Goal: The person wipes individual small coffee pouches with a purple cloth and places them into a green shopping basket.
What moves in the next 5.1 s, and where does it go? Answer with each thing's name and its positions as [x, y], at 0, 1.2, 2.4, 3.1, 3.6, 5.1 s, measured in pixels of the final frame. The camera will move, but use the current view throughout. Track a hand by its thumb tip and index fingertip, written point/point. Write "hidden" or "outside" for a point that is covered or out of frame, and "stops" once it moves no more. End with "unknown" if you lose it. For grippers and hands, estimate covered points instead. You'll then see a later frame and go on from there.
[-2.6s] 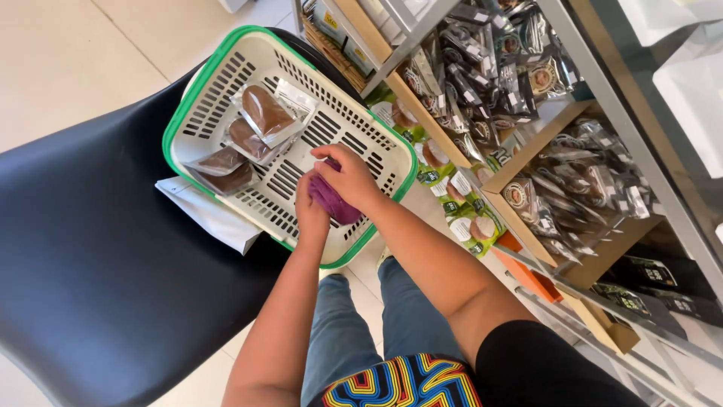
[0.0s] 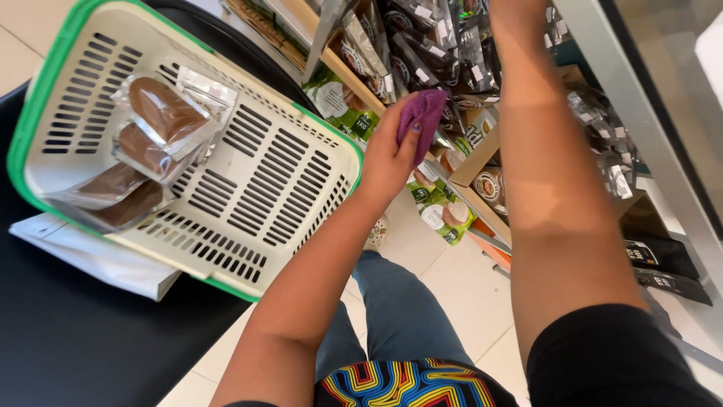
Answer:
purple cloth: [421, 119] [325, 279] outside outside outside [517, 303]
small silver coffee pouch: hidden [263, 251] outside outside outside [493, 210]
left hand: [417, 132]/[416, 99] [206, 325]/[221, 293] outside outside outside [457, 326]/[484, 278]
right hand: outside [348, 271]/[339, 208] outside outside outside [552, 224]/[546, 207]

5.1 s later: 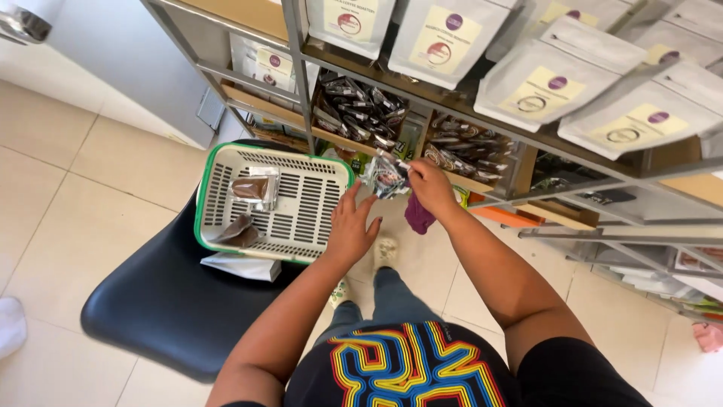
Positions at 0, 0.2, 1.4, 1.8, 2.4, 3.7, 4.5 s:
purple cloth: [419, 213] [398, 157] [364, 94] [304, 207] [287, 206] [282, 279] [434, 278]
small silver coffee pouch: [385, 175] [378, 117] hidden hidden hidden hidden hidden
small silver coffee pouch: [253, 188] [253, 188] [253, 188] [253, 188] [233, 202] [305, 276] [392, 245]
left hand: [378, 222]/[374, 196] [373, 195]/[368, 171] [358, 166]/[351, 150] [307, 218]/[295, 207] [263, 235]/[254, 231] [302, 286]/[309, 267] [385, 261]/[386, 248]
right hand: [410, 170]/[409, 165] [404, 120]/[403, 118] [361, 102]/[359, 96] [292, 186]/[285, 181] [259, 218]/[242, 205] [288, 323]/[277, 298] [411, 256]/[404, 246]

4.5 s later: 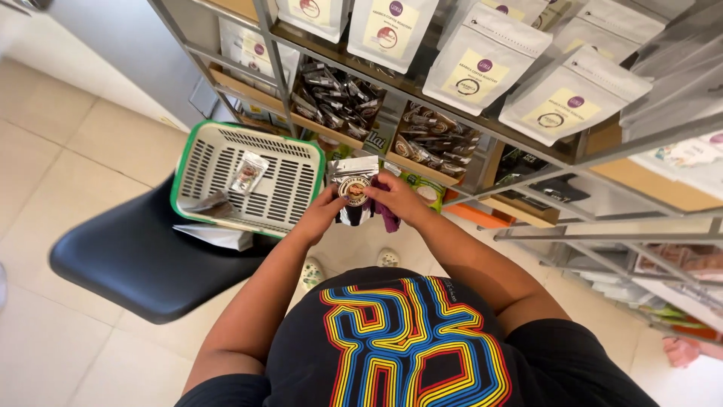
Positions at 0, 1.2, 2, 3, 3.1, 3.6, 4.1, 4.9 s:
purple cloth: [387, 213] [362, 200] [358, 159] [382, 165] [390, 174] [415, 235] [382, 248] [347, 238]
small silver coffee pouch: [355, 189] [338, 180] [335, 176] [307, 176] [301, 175] [259, 199] [205, 181] [192, 187]
cardboard box of coffee pouches: [337, 102] [337, 102] [340, 112] [371, 118] [379, 121] [390, 159] [337, 180] [325, 166]
left hand: [346, 199]/[349, 191] [337, 188]/[330, 182] [329, 169]/[331, 173] [303, 174]/[305, 172] [297, 174]/[300, 173] [259, 191]/[259, 191] [190, 183]/[189, 168] [227, 189]/[231, 182]
right hand: [367, 190]/[363, 185] [347, 172]/[345, 173] [362, 142]/[349, 147] [395, 144]/[384, 142] [402, 154]/[391, 151] [418, 206]/[408, 208] [379, 214]/[369, 220] [352, 207]/[343, 209]

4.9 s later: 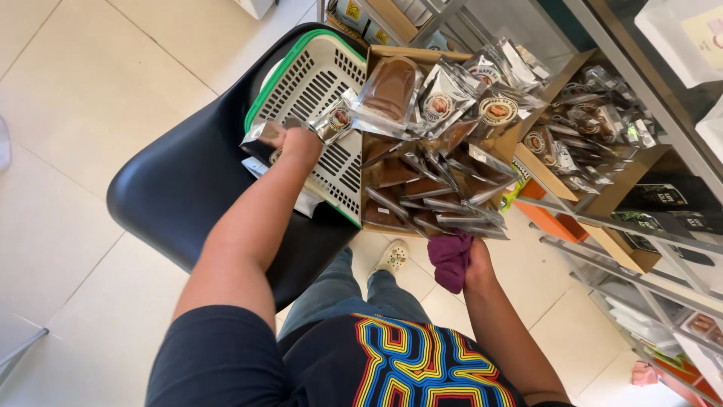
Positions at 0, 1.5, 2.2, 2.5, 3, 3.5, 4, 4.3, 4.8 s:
purple cloth: [450, 260] [427, 177] [413, 160] [414, 158] [409, 158] [364, 160] [355, 194] [408, 233] [358, 252]
small silver coffee pouch: [265, 136] [219, 95] [209, 115] [217, 117] [225, 105] [291, 137] [309, 166] [312, 221] [331, 205]
cardboard box of coffee pouches: [435, 147] [337, 127] [316, 124] [322, 127] [324, 120] [333, 129] stops
small silver coffee pouch: [441, 102] [250, 120] [248, 131] [255, 138] [261, 129] [288, 170] [286, 211] [293, 229] [304, 232]
left hand: [315, 156]/[318, 144] [219, 128]/[211, 134] [218, 147]/[213, 152] [226, 151]/[221, 156] [232, 142]/[226, 146] [260, 163]/[253, 163] [271, 209]/[265, 190] [292, 218]/[290, 193] [330, 209]/[330, 174]
right hand: [466, 223]/[453, 222] [417, 148]/[410, 150] [402, 135]/[397, 142] [401, 137]/[396, 142] [395, 137]/[390, 148] [360, 157]/[353, 129] [348, 187]/[351, 179] [329, 251]/[304, 222] [340, 243]/[333, 200]

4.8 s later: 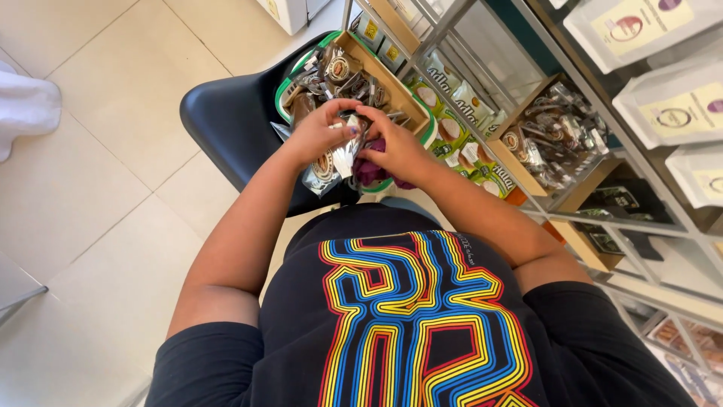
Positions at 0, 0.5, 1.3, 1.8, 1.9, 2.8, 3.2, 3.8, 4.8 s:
purple cloth: [375, 167] [423, 125] [406, 77] [375, 50] [364, 44] [393, 74] [395, 75] [410, 60] [437, 29]
small silver coffee pouch: [352, 141] [386, 118] [380, 77] [357, 74] [357, 74] hidden hidden hidden hidden
small silver coffee pouch: [324, 167] [359, 154] [349, 125] [343, 108] [341, 108] [347, 120] [349, 125] stops
left hand: [356, 131]/[359, 105] [384, 109]/[379, 82] [393, 98]/[392, 96] [377, 113]/[374, 111] [375, 114]/[372, 111] [357, 53]/[357, 50] [358, 72]/[357, 67] [353, 42]/[349, 41] [370, 84]/[365, 68]
right hand: [361, 157]/[361, 117] [404, 105]/[401, 103] [400, 66]/[398, 63] [370, 41]/[353, 32] [359, 36]/[340, 20] [395, 63]/[385, 66] [397, 67]/[389, 66] [394, 56]/[376, 44] [388, 47]/[385, 43]

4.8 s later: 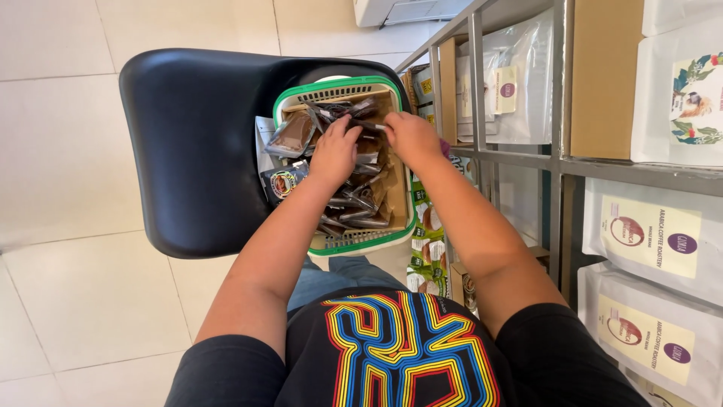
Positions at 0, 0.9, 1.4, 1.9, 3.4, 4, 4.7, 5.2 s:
purple cloth: [444, 147] [379, 189] [355, 165] [355, 164] [348, 183] [404, 155] [406, 164] [418, 200]
small silver coffee pouch: [285, 182] [285, 182] [285, 182] [285, 182] [322, 160] [414, 125] [422, 129] hidden
clear pouch of brown coffee: [291, 133] [287, 132] [280, 133] [294, 135] [319, 117] stops
left hand: [352, 145]/[358, 127] [290, 142]/[290, 142] [279, 134]/[278, 133] [290, 135]/[297, 132] [317, 149]/[318, 146] [401, 123]/[413, 96] [385, 148]/[385, 134] [327, 163]/[318, 154]
right hand: [387, 127]/[388, 121] [318, 182]/[320, 175] [309, 154]/[304, 138] [304, 161]/[302, 153] [349, 174]/[359, 153] [405, 147]/[421, 140] [412, 148]/[427, 137] [411, 179]/[425, 160]

